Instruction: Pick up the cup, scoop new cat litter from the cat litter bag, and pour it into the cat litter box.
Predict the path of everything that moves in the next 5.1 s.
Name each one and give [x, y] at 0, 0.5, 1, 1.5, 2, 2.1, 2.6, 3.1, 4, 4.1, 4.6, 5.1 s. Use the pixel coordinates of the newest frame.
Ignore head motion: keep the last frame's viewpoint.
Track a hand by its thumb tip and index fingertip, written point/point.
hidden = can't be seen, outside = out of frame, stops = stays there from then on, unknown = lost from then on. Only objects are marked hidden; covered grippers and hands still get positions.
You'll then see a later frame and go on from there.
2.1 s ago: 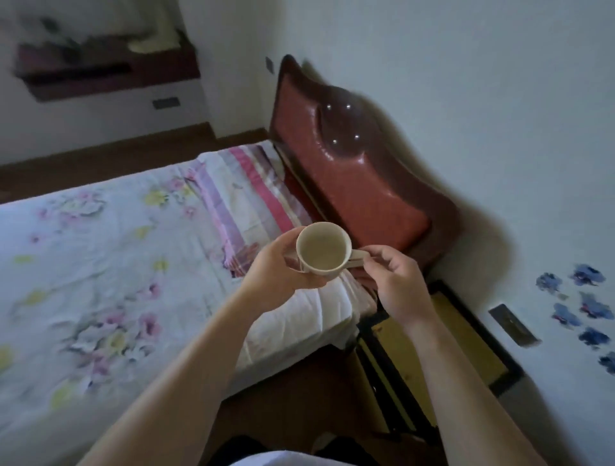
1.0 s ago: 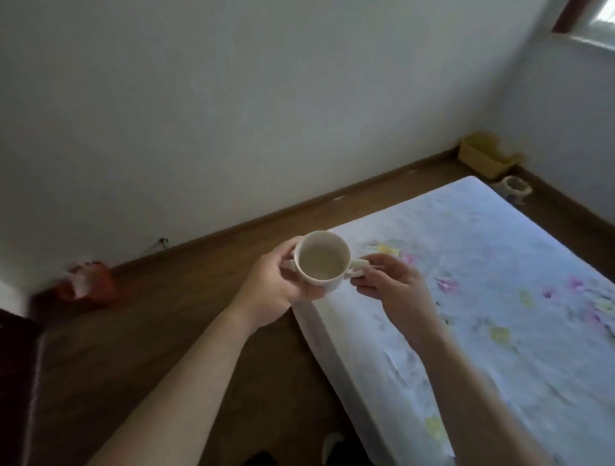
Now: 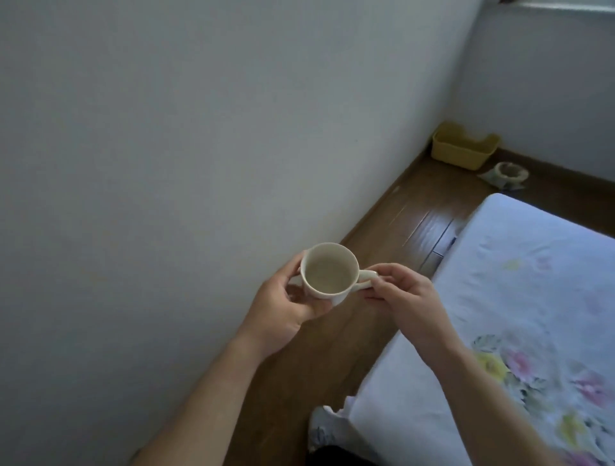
white ceramic mug: [330, 272] [387, 129] [476, 81] [533, 25] [583, 19] [587, 27] [553, 105] [515, 159] [511, 169] [511, 169] [509, 170] [504, 171]
left hand: [333, 303]/[323, 256] [382, 145]/[387, 118] [469, 88]/[480, 75] [528, 32]/[537, 18] [574, 26]/[590, 11] [580, 33]/[593, 20] [546, 110]/[558, 98] [511, 163]/[518, 154] [498, 170]/[505, 164] stops
right hand: [373, 277]/[363, 272] [415, 138]/[409, 136] [496, 94]/[491, 87] [548, 31]/[545, 31] [596, 25]/[593, 24] [599, 33]/[596, 32] [559, 112]/[558, 110] [522, 165]/[520, 165] [512, 170]/[511, 171] [509, 170]/[509, 172] [506, 172]/[506, 173] [503, 174]/[503, 176]

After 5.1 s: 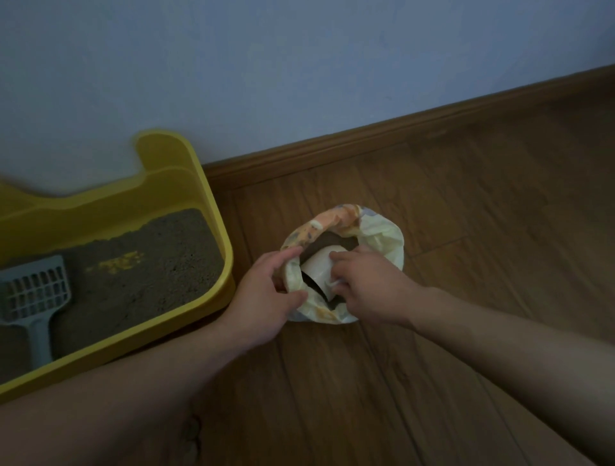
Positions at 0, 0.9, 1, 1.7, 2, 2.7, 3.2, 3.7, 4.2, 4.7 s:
white ceramic mug: [323, 270] [336, 264] [339, 264] [344, 246] [295, 234] outside outside [16, 267] [40, 262] [60, 252]
left hand: [305, 290]/[302, 243] [314, 291]/[302, 243] [320, 291]/[304, 242] [329, 283]/[323, 227] [276, 282]/[264, 214] outside outside outside [9, 270]/[8, 247] [15, 256]/[26, 240]
right hand: [334, 287]/[335, 288] [379, 264]/[374, 273] [384, 264]/[376, 271] [398, 252]/[385, 256] [360, 246]/[345, 247] [80, 213]/[52, 213] [64, 248]/[55, 235] [81, 256]/[61, 225] [90, 252]/[88, 226] [102, 239]/[107, 219]

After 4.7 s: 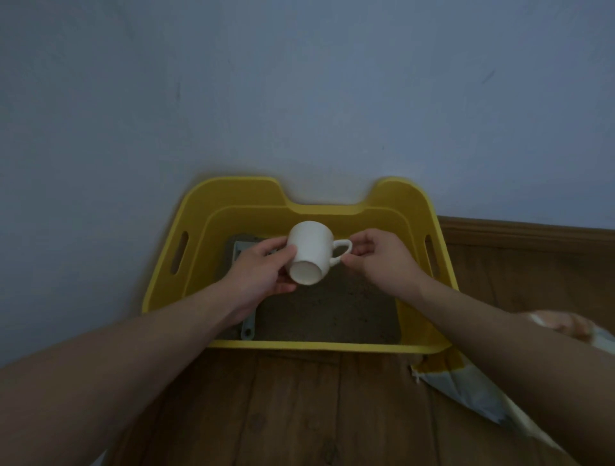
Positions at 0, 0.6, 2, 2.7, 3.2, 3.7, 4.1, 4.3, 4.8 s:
white ceramic mug: [310, 253] [324, 245] [302, 251] [323, 243] [354, 241] hidden hidden hidden hidden
left hand: [294, 246]/[291, 234] [303, 237]/[311, 233] [307, 276]/[293, 230] [323, 282]/[316, 216] [351, 288]/[345, 212] unknown
right hand: [342, 255]/[346, 239] [357, 239]/[358, 247] [345, 247]/[347, 234] [370, 246]/[366, 238] [402, 252]/[404, 235] unknown

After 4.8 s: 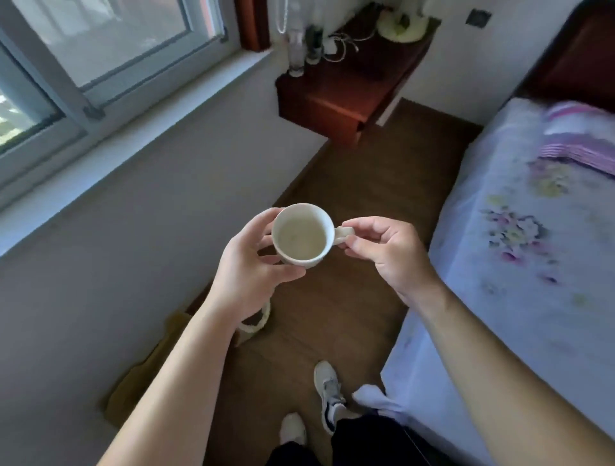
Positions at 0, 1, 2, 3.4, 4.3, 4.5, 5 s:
white ceramic mug: [303, 235] outside hidden outside outside outside outside
left hand: [304, 274]/[293, 215] outside unknown

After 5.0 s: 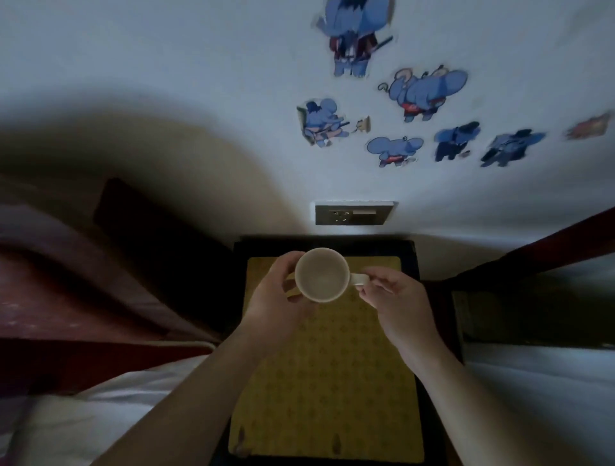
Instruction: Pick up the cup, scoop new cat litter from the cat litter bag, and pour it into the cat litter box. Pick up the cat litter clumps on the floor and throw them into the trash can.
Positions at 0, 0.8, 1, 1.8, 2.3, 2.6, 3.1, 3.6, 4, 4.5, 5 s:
left hand: [323, 301]/[309, 254] [288, 301]/[266, 253] [188, 399]/[181, 312] unknown
right hand: [365, 283]/[357, 272] [383, 304]/[383, 283] [383, 413]/[387, 347] unknown

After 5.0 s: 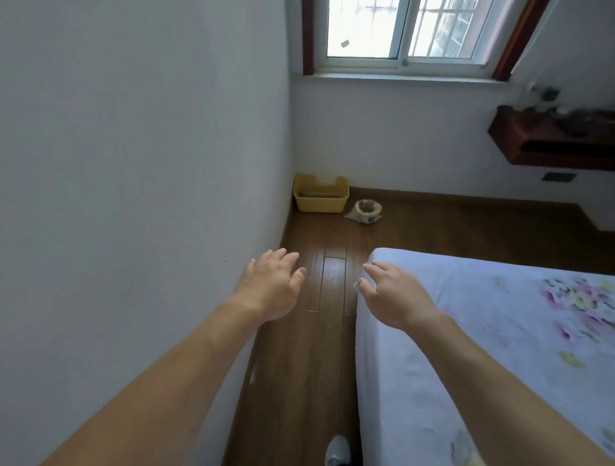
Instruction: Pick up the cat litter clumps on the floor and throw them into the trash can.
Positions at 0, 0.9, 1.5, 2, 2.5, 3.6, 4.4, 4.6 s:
left hand: [302, 266]/[296, 249] [332, 121]/[329, 120] [326, 110]/[322, 109] [320, 170]/[320, 167] [321, 215]/[321, 211] [317, 222]/[318, 220] [310, 224]/[309, 217] [310, 222]/[310, 216]
right hand: [363, 277]/[367, 275] [364, 127]/[367, 128] [350, 115]/[352, 116] [337, 169]/[338, 169] [329, 214]/[329, 211] [326, 225]/[325, 223] [322, 226]/[321, 225] [319, 224]/[318, 222]

